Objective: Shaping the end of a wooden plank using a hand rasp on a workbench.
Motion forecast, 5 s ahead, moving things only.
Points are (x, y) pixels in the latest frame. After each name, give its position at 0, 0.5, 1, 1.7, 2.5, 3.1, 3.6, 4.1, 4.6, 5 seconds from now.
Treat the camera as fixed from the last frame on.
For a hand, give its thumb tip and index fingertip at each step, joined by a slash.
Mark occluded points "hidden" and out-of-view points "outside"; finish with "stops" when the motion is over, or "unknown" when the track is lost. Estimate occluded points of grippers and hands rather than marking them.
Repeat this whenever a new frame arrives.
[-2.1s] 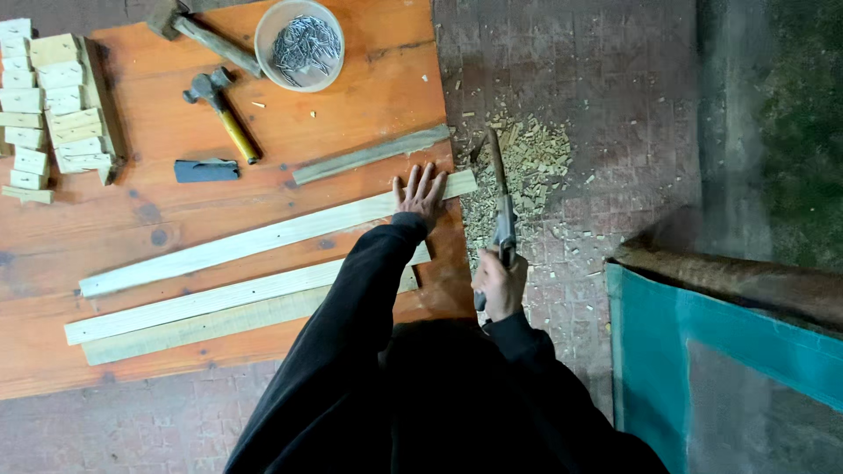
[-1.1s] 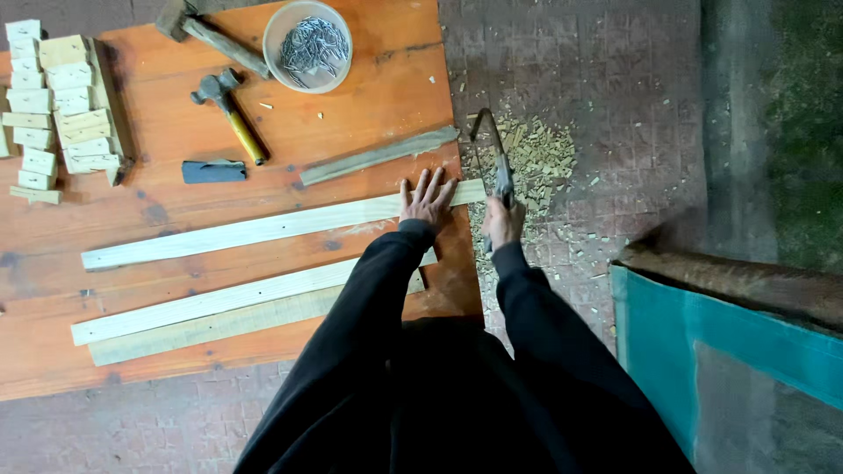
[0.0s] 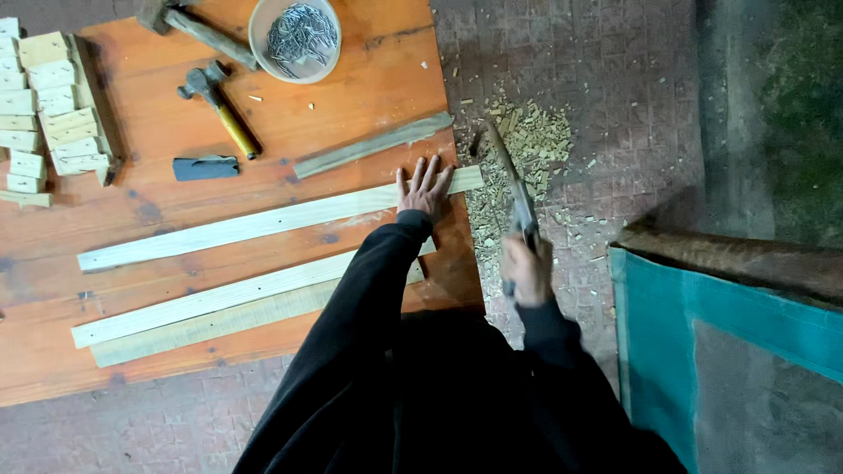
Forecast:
hacksaw with grey handle: (519, 198) (512, 195) (500, 157) (494, 145) (514, 153) (497, 146) (510, 151) (512, 161) (510, 163) (509, 177)
right hand: (504, 238)/(510, 254) (497, 227)/(506, 251) (487, 178)/(495, 192) (483, 156)/(488, 167) (512, 167)/(524, 185) (487, 156)/(497, 165) (511, 158)/(525, 171) (524, 170)/(534, 186) (523, 172)/(530, 188) (496, 202)/(506, 224)

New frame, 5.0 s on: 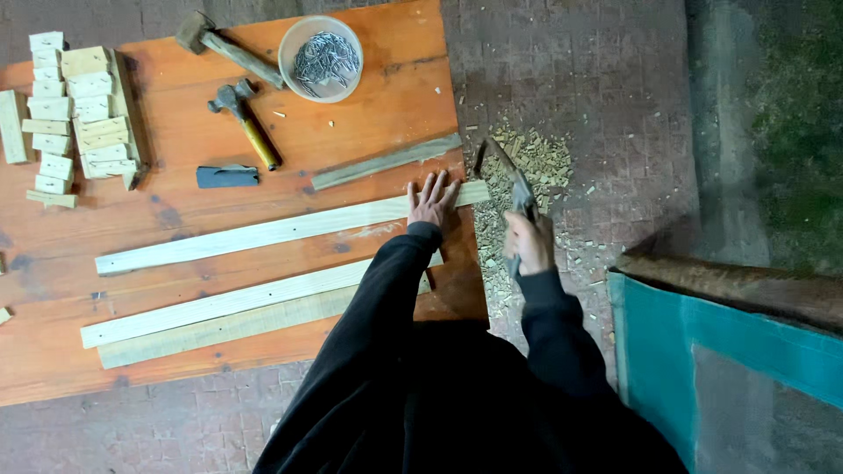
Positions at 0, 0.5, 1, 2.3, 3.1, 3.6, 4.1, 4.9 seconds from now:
hacksaw with grey handle: (518, 188) (502, 166) (523, 212) (509, 178) (512, 194) (507, 179) (521, 203) (506, 180)
right hand: (504, 211)/(514, 231) (490, 186)/(496, 201) (510, 245)/(517, 266) (495, 203)/(502, 223) (498, 221)/(507, 247) (492, 212)/(496, 231) (509, 237)/(516, 259) (494, 210)/(500, 227)

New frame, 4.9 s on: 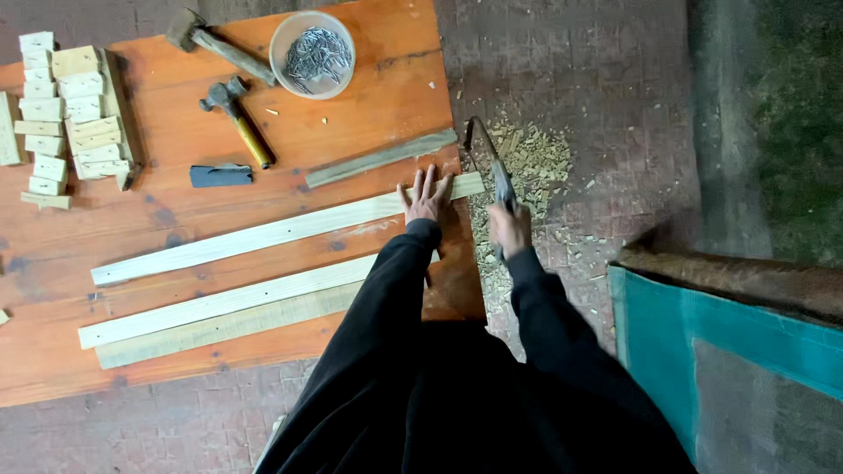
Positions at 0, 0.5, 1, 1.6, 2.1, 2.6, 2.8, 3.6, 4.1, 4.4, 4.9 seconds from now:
hacksaw with grey handle: (499, 175) (514, 164) (500, 177) (492, 157) (486, 154) (500, 185) (512, 198) (491, 158) (502, 155) (510, 161) (502, 198)
right hand: (488, 206)/(494, 223) (519, 170)/(529, 180) (490, 214)/(493, 224) (482, 180)/(488, 189) (480, 166)/(490, 174) (492, 222)/(497, 240) (498, 227)/(509, 250) (483, 184)/(489, 200) (496, 164)/(500, 169) (503, 175)/(513, 188) (492, 228)/(501, 245)

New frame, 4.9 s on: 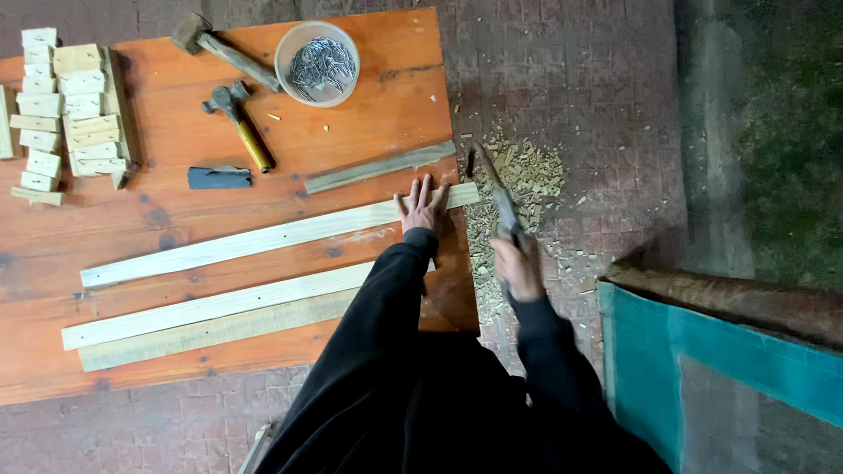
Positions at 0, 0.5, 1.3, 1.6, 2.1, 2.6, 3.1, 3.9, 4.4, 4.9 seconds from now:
hacksaw with grey handle: (503, 207) (507, 172) (490, 168) (495, 165) (498, 182) (505, 178) (505, 184) (516, 221) (526, 236) (527, 241)
long pale wooden plank: (281, 236) (282, 231) (283, 224) (283, 226) (283, 217) (286, 220) (284, 219) (289, 220) (284, 217) (264, 211)
left hand: (445, 210)/(446, 183) (448, 208)/(447, 183) (445, 207)/(448, 181) (444, 209)/(446, 183) (446, 210)/(450, 184) (446, 212)/(449, 186) (446, 209)/(448, 182) (448, 208)/(448, 179) (432, 197)/(432, 193) (404, 184)/(409, 178)
right hand: (492, 236)/(501, 253) (504, 182)/(510, 193) (483, 192)/(485, 201) (488, 180)/(493, 189) (489, 204)/(495, 222) (508, 188)/(520, 202) (494, 211)/(501, 225) (508, 243)/(514, 257) (517, 263)/(525, 280) (527, 267)/(532, 291)

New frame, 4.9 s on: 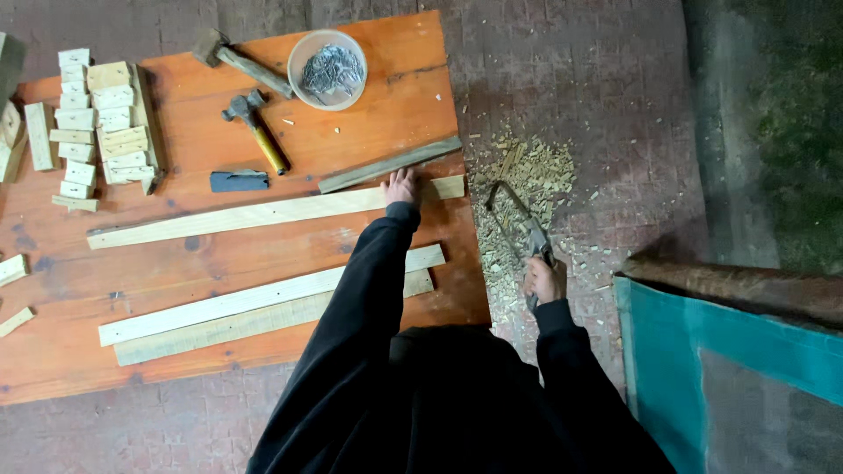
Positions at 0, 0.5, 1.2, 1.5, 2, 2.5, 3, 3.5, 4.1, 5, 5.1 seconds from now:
hacksaw with grey handle: (529, 230) (526, 234) (513, 268) (516, 268) (509, 285) (510, 275) (512, 286) (513, 283) (500, 265) stops
whitish wooden plank: (271, 295) (271, 295) (275, 296) (273, 293) (276, 276) (269, 250) stops
rough greyish wooden plank: (274, 317) (274, 317) (274, 317) (274, 317) (274, 317) (275, 311) (293, 298) (297, 279) (321, 277) stops
left hand: (410, 182)/(415, 177) (414, 214)/(410, 204) (369, 282)/(373, 260) (367, 277)/(367, 254) (371, 254)/(376, 230) (377, 295)/(367, 269) (396, 290)/(390, 261) (401, 284)/(398, 252) (422, 265)/(428, 245) (422, 238)/(424, 224) (425, 234)/(423, 227)
right hand: (530, 256)/(536, 279) (520, 264)/(531, 286) (503, 294)/(517, 321) (507, 295)/(513, 316) (501, 310)/(508, 336) (510, 306)/(521, 325) (508, 312)/(518, 330) (507, 311)/(518, 332) (497, 302)/(507, 324) stops

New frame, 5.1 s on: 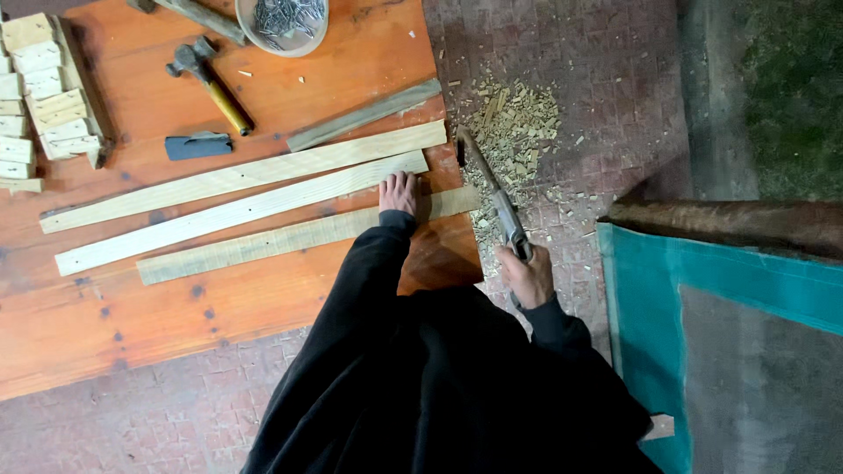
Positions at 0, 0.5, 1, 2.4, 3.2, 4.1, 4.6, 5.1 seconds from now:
hacksaw with grey handle: (501, 204) (477, 149) (474, 146) (501, 206) (473, 148) (490, 190) (498, 211) (491, 194)
left hand: (414, 185)/(411, 178) (438, 187)/(417, 185) (451, 211)/(448, 185) (448, 214)/(440, 191) (446, 216)/(442, 190) (445, 214)/(443, 188) (440, 225)/(438, 199) (449, 205)/(443, 181)
right hand: (498, 247)/(507, 273) (471, 174)/(475, 183) (472, 172)/(475, 183) (504, 261)/(514, 284) (471, 175)/(474, 184) (491, 233)/(496, 252) (501, 261)/(512, 269) (488, 237)/(500, 267)

